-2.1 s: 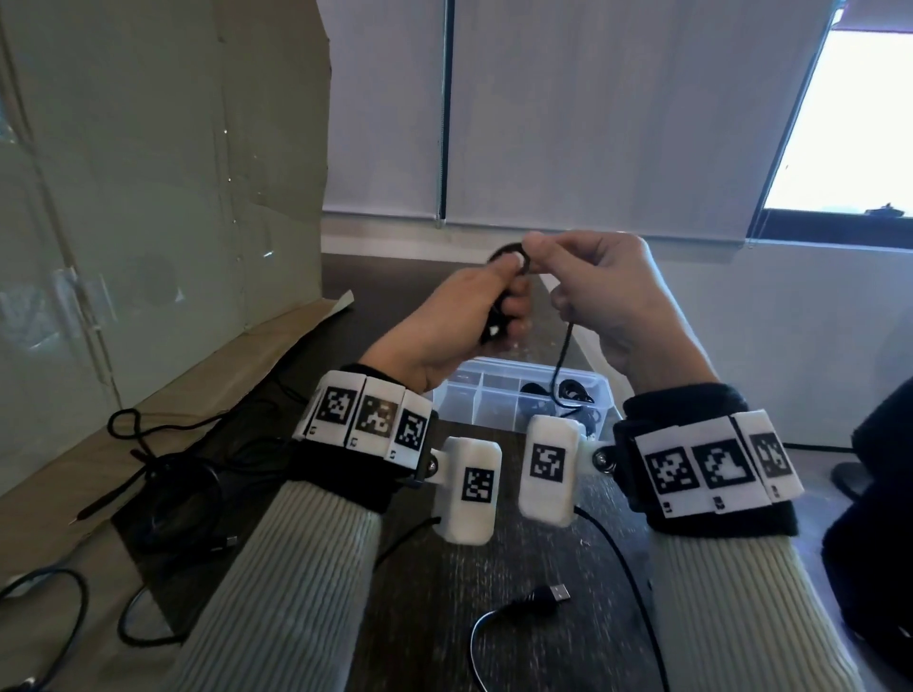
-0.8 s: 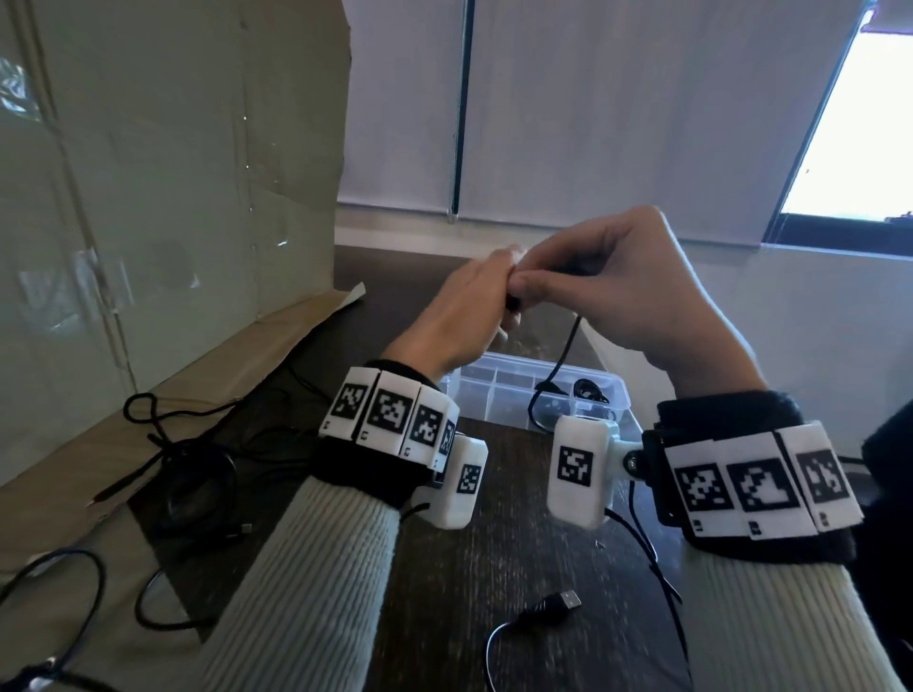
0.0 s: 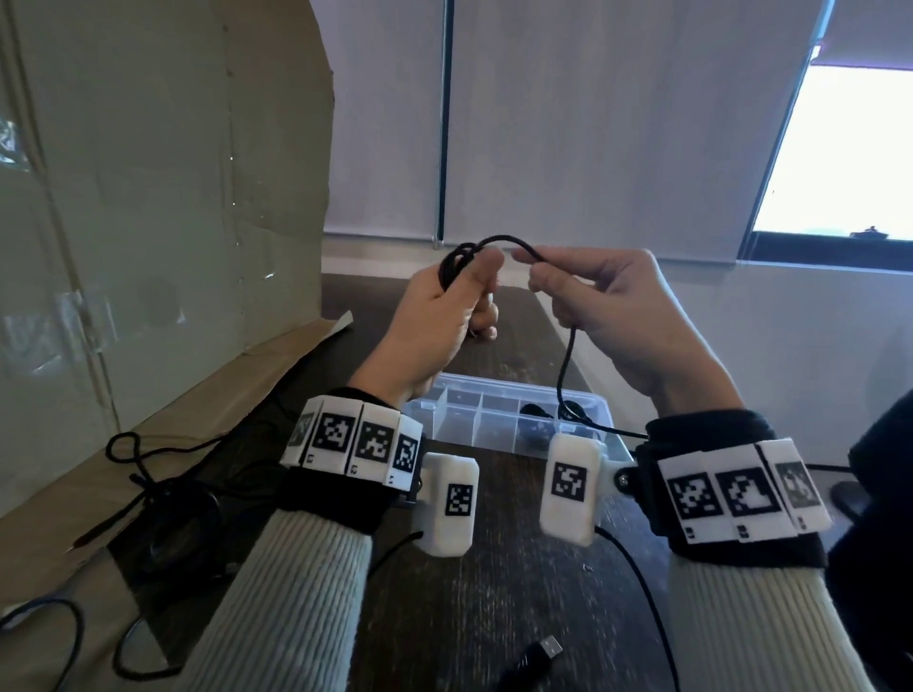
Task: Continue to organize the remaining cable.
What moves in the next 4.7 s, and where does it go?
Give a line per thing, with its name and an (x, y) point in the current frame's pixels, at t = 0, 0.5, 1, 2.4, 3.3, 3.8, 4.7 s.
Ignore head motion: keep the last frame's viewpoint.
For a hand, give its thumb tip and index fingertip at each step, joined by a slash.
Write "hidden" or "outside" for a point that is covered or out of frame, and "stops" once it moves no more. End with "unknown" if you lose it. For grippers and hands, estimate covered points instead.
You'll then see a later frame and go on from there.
black USB cable: (462, 265) (434, 266) (438, 293) (422, 287) (401, 294) (417, 288) (493, 337)
left hand: (499, 249)/(496, 291) (417, 221)/(444, 240) (464, 267)/(472, 312) (447, 270)/(452, 301) (384, 235)/(420, 264) (402, 245)/(425, 302) (500, 277)/(496, 359)
right hand: (537, 269)/(520, 247) (474, 307)/(468, 295) (502, 325)/(488, 335) (477, 340)/(476, 365) (508, 312)/(493, 298) (486, 357)/(477, 378) (517, 264)/(488, 303)

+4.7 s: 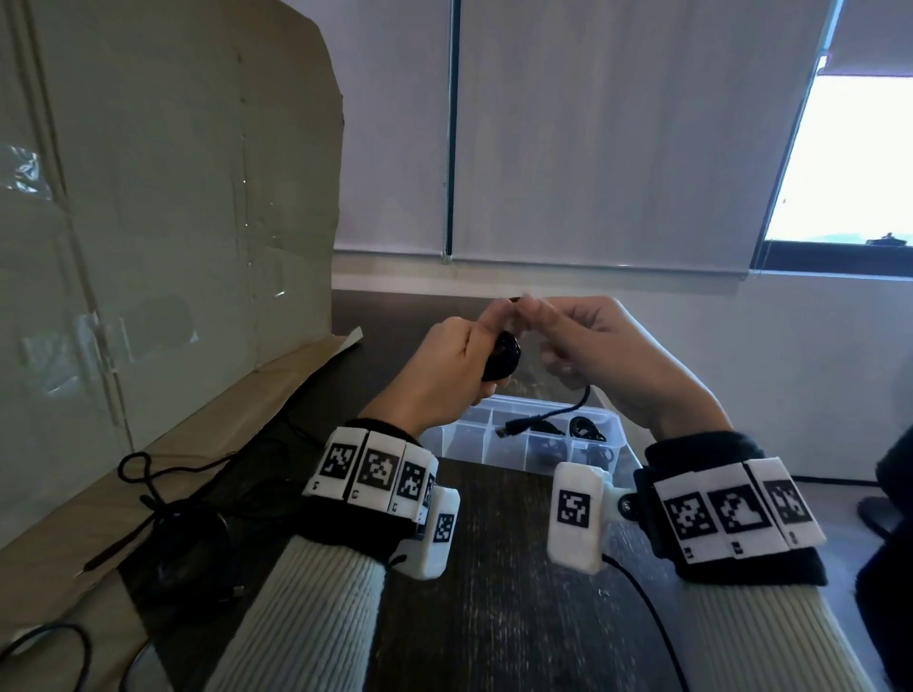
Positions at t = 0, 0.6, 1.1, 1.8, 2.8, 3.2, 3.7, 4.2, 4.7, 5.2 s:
black USB cable: (501, 355) (496, 350) (499, 343) (520, 362) (467, 373) (442, 322) (393, 321) (503, 355) (425, 306) (398, 288)
left hand: (507, 295)/(504, 378) (483, 297)/(500, 321) (492, 275)/(510, 352) (497, 296)/(497, 354) (459, 294)/(462, 354) (418, 264)/(432, 321) (345, 283)/(355, 334) (492, 287)/(491, 348) (421, 307)/(412, 318) (418, 298)/(399, 311)
right hand: (524, 283)/(495, 322) (511, 326)/(488, 307) (498, 317)/(479, 300) (534, 307)/(509, 302) (454, 326)/(453, 318) (475, 344)/(444, 346) (420, 361)/(408, 367) (514, 306)/(515, 280) (462, 344)/(449, 339) (443, 324)/(448, 299)

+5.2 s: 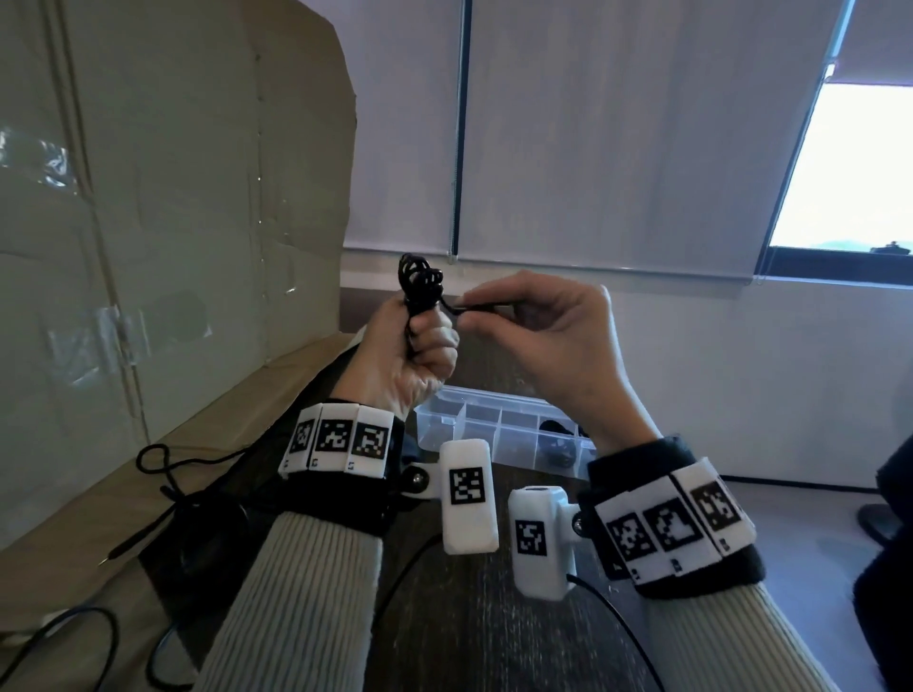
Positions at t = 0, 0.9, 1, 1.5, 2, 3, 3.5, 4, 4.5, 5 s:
black USB cable: (419, 287) (478, 282) (481, 289) (487, 328) (487, 333) (470, 321) (490, 335) (484, 315) (493, 330) (498, 344)
left hand: (436, 297)/(420, 308) (459, 242)/(483, 288) (472, 253)/(486, 293) (492, 285)/(501, 329) (493, 297)/(514, 318) (478, 284)/(492, 297) (506, 307)/(516, 317) (492, 284)/(503, 283) (499, 306)/(514, 289) (504, 315)/(517, 312)
right hand: (464, 322)/(469, 298) (510, 295)/(516, 289) (504, 304)/(513, 310) (493, 336)/(505, 347) (499, 317)/(506, 326) (498, 318)/(489, 312) (508, 319)/(527, 312) (513, 316)/(518, 294) (515, 328)/(515, 332) (521, 331)/(519, 324)

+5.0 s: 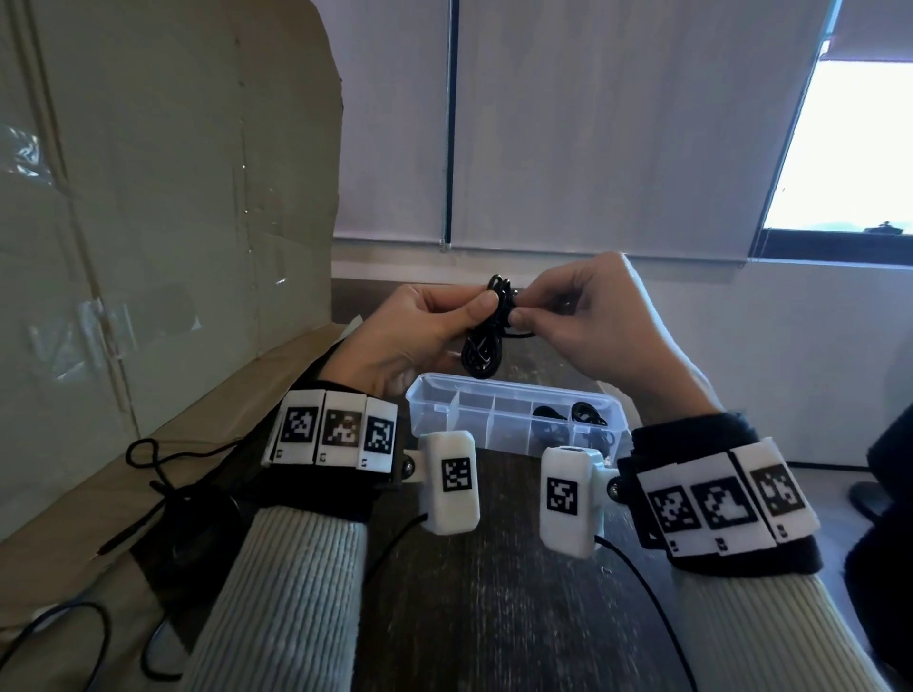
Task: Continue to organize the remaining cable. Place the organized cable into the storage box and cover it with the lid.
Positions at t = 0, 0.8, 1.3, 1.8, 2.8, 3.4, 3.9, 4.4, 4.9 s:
black USB cable: (488, 330) (490, 339) (501, 349) (532, 399) hidden hidden (508, 430) stops
thin black cable: (165, 491) (165, 491) (165, 491) (165, 491) (165, 491) (305, 445) (469, 338) (504, 448) (504, 539)
black USB cable: (83, 631) (83, 631) (83, 631) (83, 631) (83, 631) (83, 631) (83, 631) (83, 631) outside
left hand: (493, 300)/(507, 297) (487, 307)/(499, 302) (498, 318)/(505, 312) (419, 370)/(433, 379) (320, 375)/(331, 378) (231, 330)/(239, 319) (463, 360)/(456, 367) (449, 396)/(440, 390) (345, 304)/(342, 304)
right hand: (511, 316)/(508, 309) (508, 315)/(513, 300) (508, 334)/(503, 328) (522, 382)/(546, 385) (435, 410)/(439, 396) (347, 536)/(348, 534) (503, 296)/(497, 294) (564, 431)/(581, 397) outside

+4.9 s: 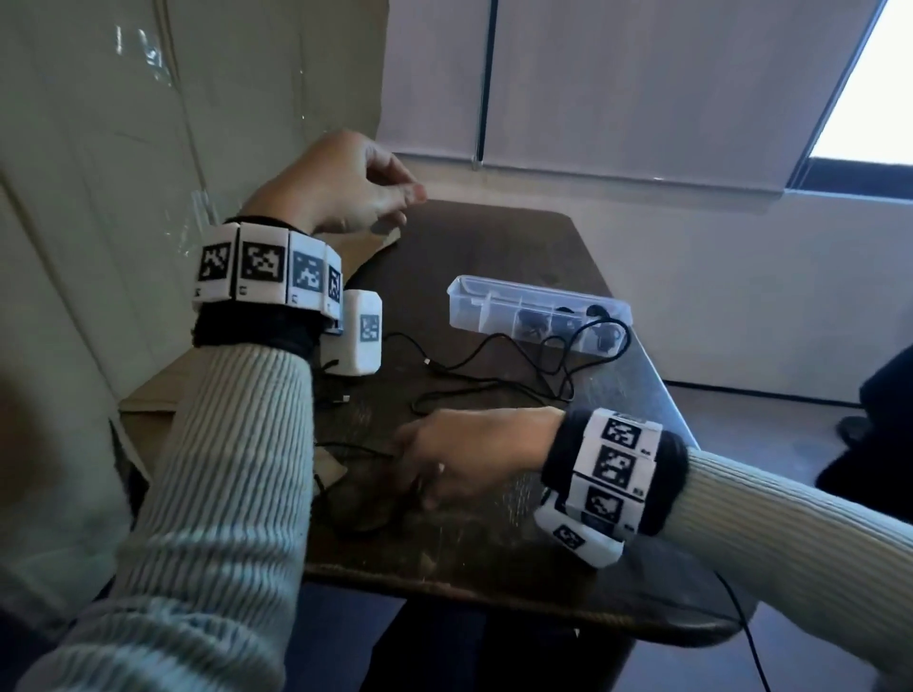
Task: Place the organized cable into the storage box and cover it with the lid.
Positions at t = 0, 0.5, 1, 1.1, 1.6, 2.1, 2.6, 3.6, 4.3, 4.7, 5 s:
black USB cable: (368, 478) (553, 194) (615, 144) (604, 139) (542, 266) (524, 231) (544, 183) (586, 167) (522, 181) (517, 153) (510, 163)
left hand: (425, 191)/(419, 193) (546, 199)/(546, 228) (525, 199)/(531, 214) (505, 182)/(512, 190) (500, 226)/(502, 232) (523, 223)/(528, 209) (533, 180)/(524, 242) (432, 214)/(441, 222) (489, 165)/(497, 177) (476, 156)/(486, 170) (474, 145)/(520, 155)
right hand: (427, 501)/(398, 485) (602, 136)/(597, 148) (731, 98)/(724, 100) (700, 115)/(694, 118) (593, 189)/(562, 194) (527, 224)/(526, 222) (586, 169)/(565, 173) (779, 167)/(762, 172) (523, 207)/(517, 235) (536, 171)/(525, 198) (530, 182)/(520, 210)

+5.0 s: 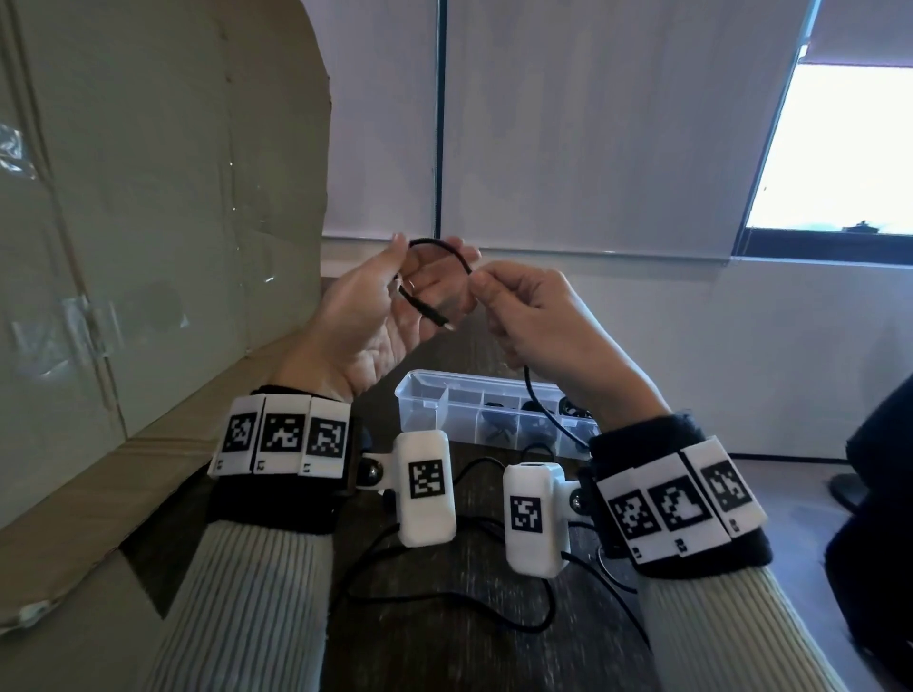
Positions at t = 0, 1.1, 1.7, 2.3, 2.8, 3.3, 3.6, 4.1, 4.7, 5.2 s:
black USB cable: (449, 254) (408, 287) (461, 299) (458, 245) (378, 278) (375, 320) (452, 300) (437, 249) (377, 304) (465, 317)
left hand: (402, 236)/(459, 245) (364, 205)/(388, 239) (455, 261)/(464, 337) (430, 240)/(449, 294) (339, 210)/(360, 232) (351, 211)/(386, 221) (452, 244)/(464, 309) (418, 214)/(419, 271) (330, 210)/(363, 246) (466, 240)/(491, 319)
right hand: (474, 276)/(464, 310) (404, 318)/(416, 350) (480, 275)/(465, 285) (496, 271)/(493, 278) (435, 325)/(427, 360) (445, 327)/(445, 404) (491, 289)/(471, 303) (491, 284)/(500, 295) (443, 369)/(426, 364) (463, 292)/(472, 282)

